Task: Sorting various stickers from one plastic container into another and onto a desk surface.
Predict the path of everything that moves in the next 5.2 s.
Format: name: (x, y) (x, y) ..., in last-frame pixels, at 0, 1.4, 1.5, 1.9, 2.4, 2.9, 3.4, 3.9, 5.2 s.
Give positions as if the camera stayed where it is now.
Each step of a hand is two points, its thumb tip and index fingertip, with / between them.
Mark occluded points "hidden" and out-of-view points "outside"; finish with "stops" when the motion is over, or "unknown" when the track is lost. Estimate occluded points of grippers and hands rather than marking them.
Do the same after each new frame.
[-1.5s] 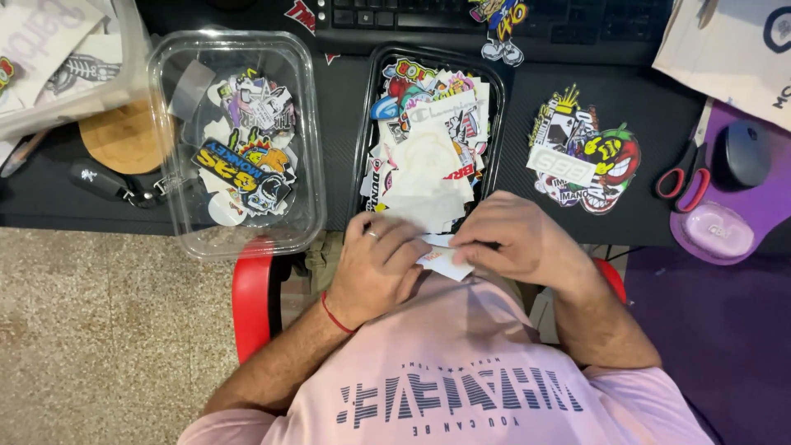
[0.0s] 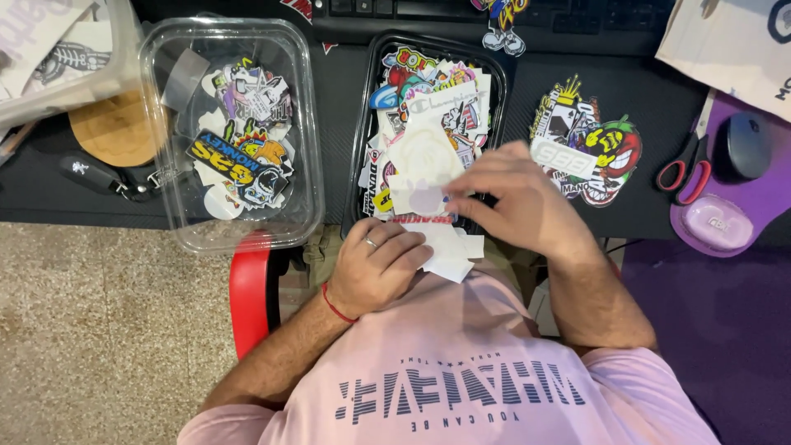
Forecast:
large white rectangular sticker: (426, 161) (585, 137) (602, 143) (595, 152) stops
small white sticker: hidden hidden hidden hidden (415, 143) (435, 81) outside hidden hidden
left hand: (426, 270)/(429, 250) (422, 252)/(418, 237) (423, 251)/(417, 239) (420, 251)/(430, 252) (420, 257)/(434, 247) (434, 271)/(430, 244) (441, 277)/(429, 243) (424, 260)/(430, 242) (422, 259)/(428, 242)
right hand: (445, 202)/(445, 199) (588, 143)/(614, 125) (606, 146)/(633, 130) (499, 174)/(510, 153) (443, 142)/(420, 129) (439, 89)/(434, 67) (533, 11)/outside (441, 171)/(444, 139) (435, 156)/(437, 132)

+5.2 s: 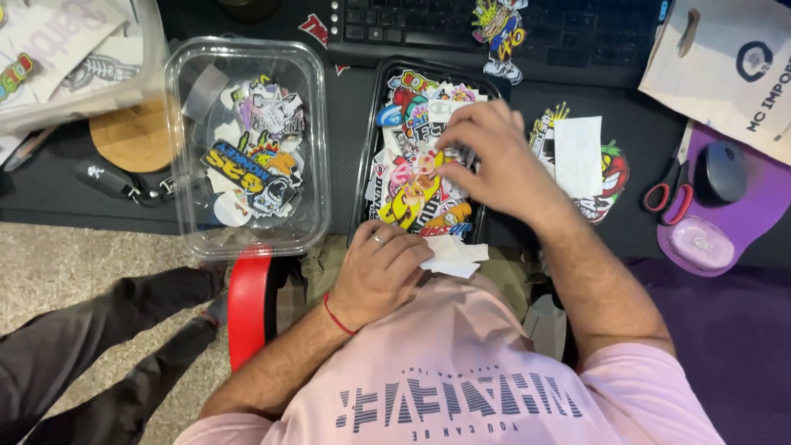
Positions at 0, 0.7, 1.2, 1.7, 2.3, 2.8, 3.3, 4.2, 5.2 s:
red and white flame-shaped sticker: hidden hidden hidden (474, 194) (461, 199) (446, 220) (485, 197) (556, 154) (556, 154)
left hand: (425, 267)/(430, 252) (424, 265)/(429, 253) (425, 255)/(422, 241) (424, 262)/(414, 244) (422, 264)/(414, 245) (422, 262)/(412, 244) (426, 257)/(413, 246) (422, 259)/(421, 250) (416, 258)/(417, 252)
right hand: (437, 172)/(440, 149) (446, 172)/(451, 166) (458, 212)/(466, 193) (461, 211)/(472, 182) (463, 195)/(463, 170) (452, 213)/(448, 159) (514, 183)/(526, 155) (460, 237)/(456, 233) (440, 205)/(443, 176)

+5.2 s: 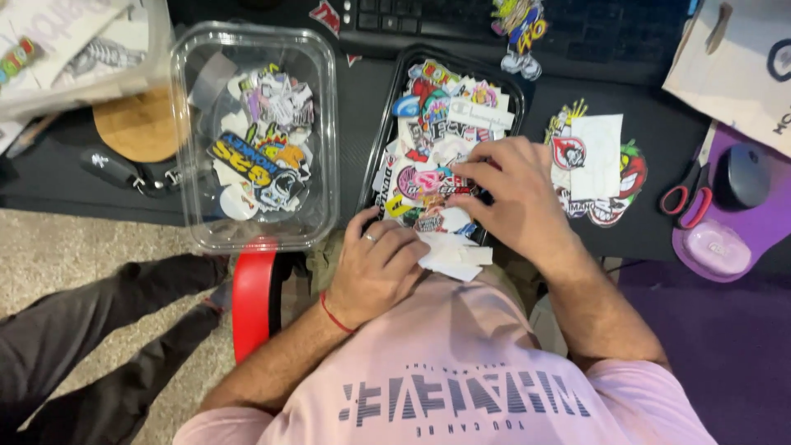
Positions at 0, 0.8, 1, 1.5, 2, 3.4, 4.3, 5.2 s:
right hand: (449, 201)/(454, 171) (472, 186)/(487, 145) (479, 176)/(490, 159) (475, 193)/(486, 151) (459, 216)/(460, 215) (504, 255)/(465, 262) (461, 238)/(460, 234) (498, 214)/(489, 213)

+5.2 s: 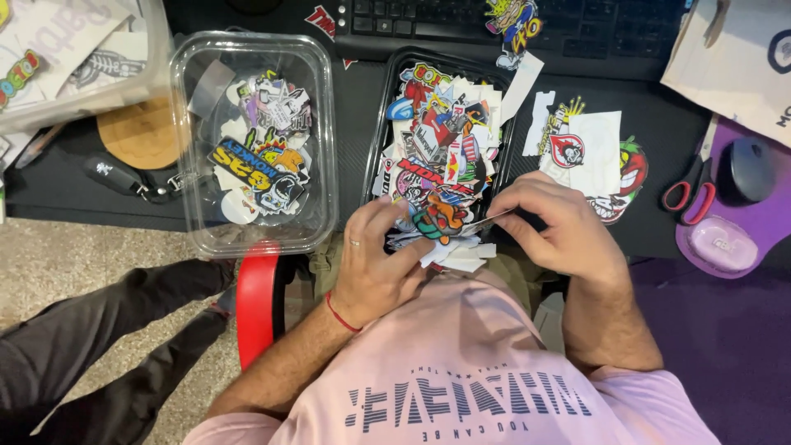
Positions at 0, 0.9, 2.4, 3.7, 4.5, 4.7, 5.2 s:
Red Bull strip sticker: (454, 161) hidden (442, 181) (450, 175) (481, 175) (497, 187) hidden
orange and teal cartoon sticker: (439, 219) hidden hidden (449, 159) stops
left hand: (430, 256)/(429, 242) (426, 271)/(416, 234) (422, 281)/(433, 255) (427, 260)/(433, 244) (425, 267)/(432, 242) stops
right hand: (497, 215)/(488, 214) (454, 254)/(443, 246) (446, 222)/(449, 205) (452, 196)/(468, 148) (470, 182)/(472, 157) (484, 195)/(494, 184) (476, 219)/(468, 187)

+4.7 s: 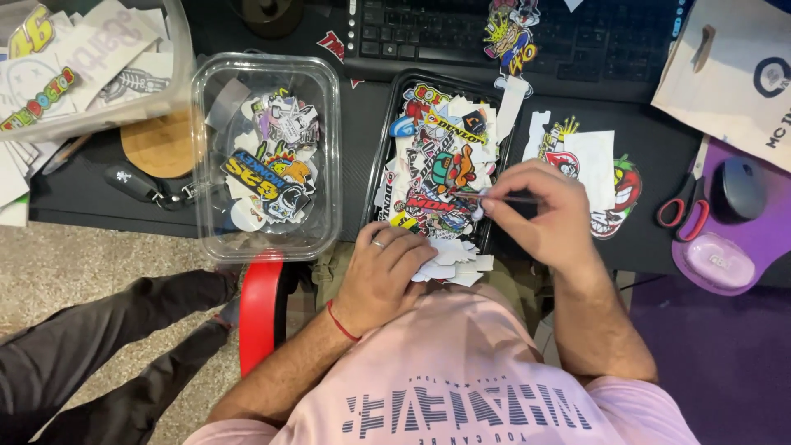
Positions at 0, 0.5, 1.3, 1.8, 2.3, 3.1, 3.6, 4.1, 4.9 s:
bunch of mostly face-down stickers: (452, 262) (452, 261) (448, 262) (451, 259) (435, 261) (290, 137) stops
cartoon surfer sticker with blue surfboard: (404, 125) (404, 125) (404, 125) (404, 125) (404, 125) (404, 125) (394, 93) (416, 100) (379, 143)
white sticker with pale yellow lettering: hidden hidden hidden hidden hidden hidden hidden (432, 144) (460, 188)
Red Bull strip sticker: (494, 197) hidden hidden hidden (437, 220) stops
orange and teal cartoon sticker: (452, 168) (452, 168) (438, 236) (439, 241) (434, 248) (277, 163) hidden hidden hidden
left hand: (429, 275)/(433, 252) (427, 277)/(431, 258) (433, 270)/(433, 255) (429, 278)/(437, 261) (418, 292)/(429, 267) (273, 165)/(223, 146) (369, 106)/(368, 121) (347, 125)/(352, 138) (321, 146)/(327, 152)
right hand: (482, 205)/(491, 194) (474, 227)/(467, 196) (458, 248)/(455, 242) (460, 229)/(464, 204) (473, 202)/(474, 169) (468, 207)/(478, 180) (484, 213)/(491, 194) (476, 199)/(490, 155) (457, 185)/(460, 140)

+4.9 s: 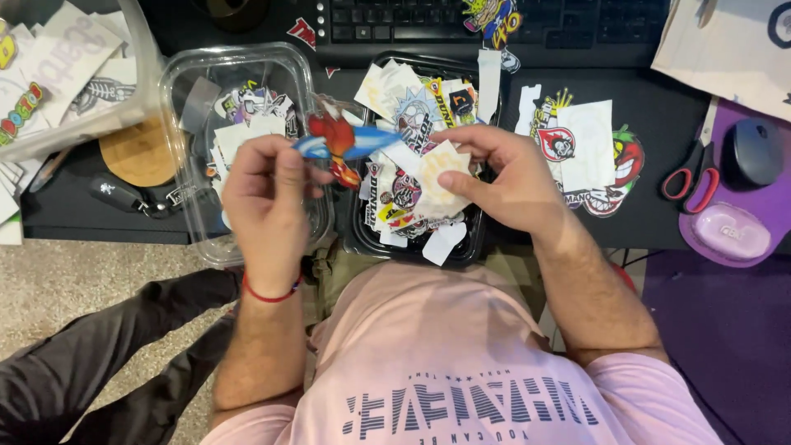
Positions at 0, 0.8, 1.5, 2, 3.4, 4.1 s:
cartoon surfer sticker with blue surfboard: (344, 143) (568, 156) (571, 148) stops
white sticker with pale yellow lettering: (442, 179) (429, 168) (249, 144) (249, 161) hidden hidden
stack of white-backed stickers: hidden hidden hidden hidden (475, 187) (476, 207)
left hand: (290, 149)/(299, 154) (429, 170)/(395, 138) (314, 150)/(285, 119) (417, 111)/(408, 86) (362, 141)/(349, 110) (431, 170)/(439, 105)
right hand: (438, 177)/(438, 129) (575, 175)/(606, 145) (419, 218)/(427, 165) (477, 120)/(504, 65) (501, 195)/(505, 193) (504, 205)/(515, 193)

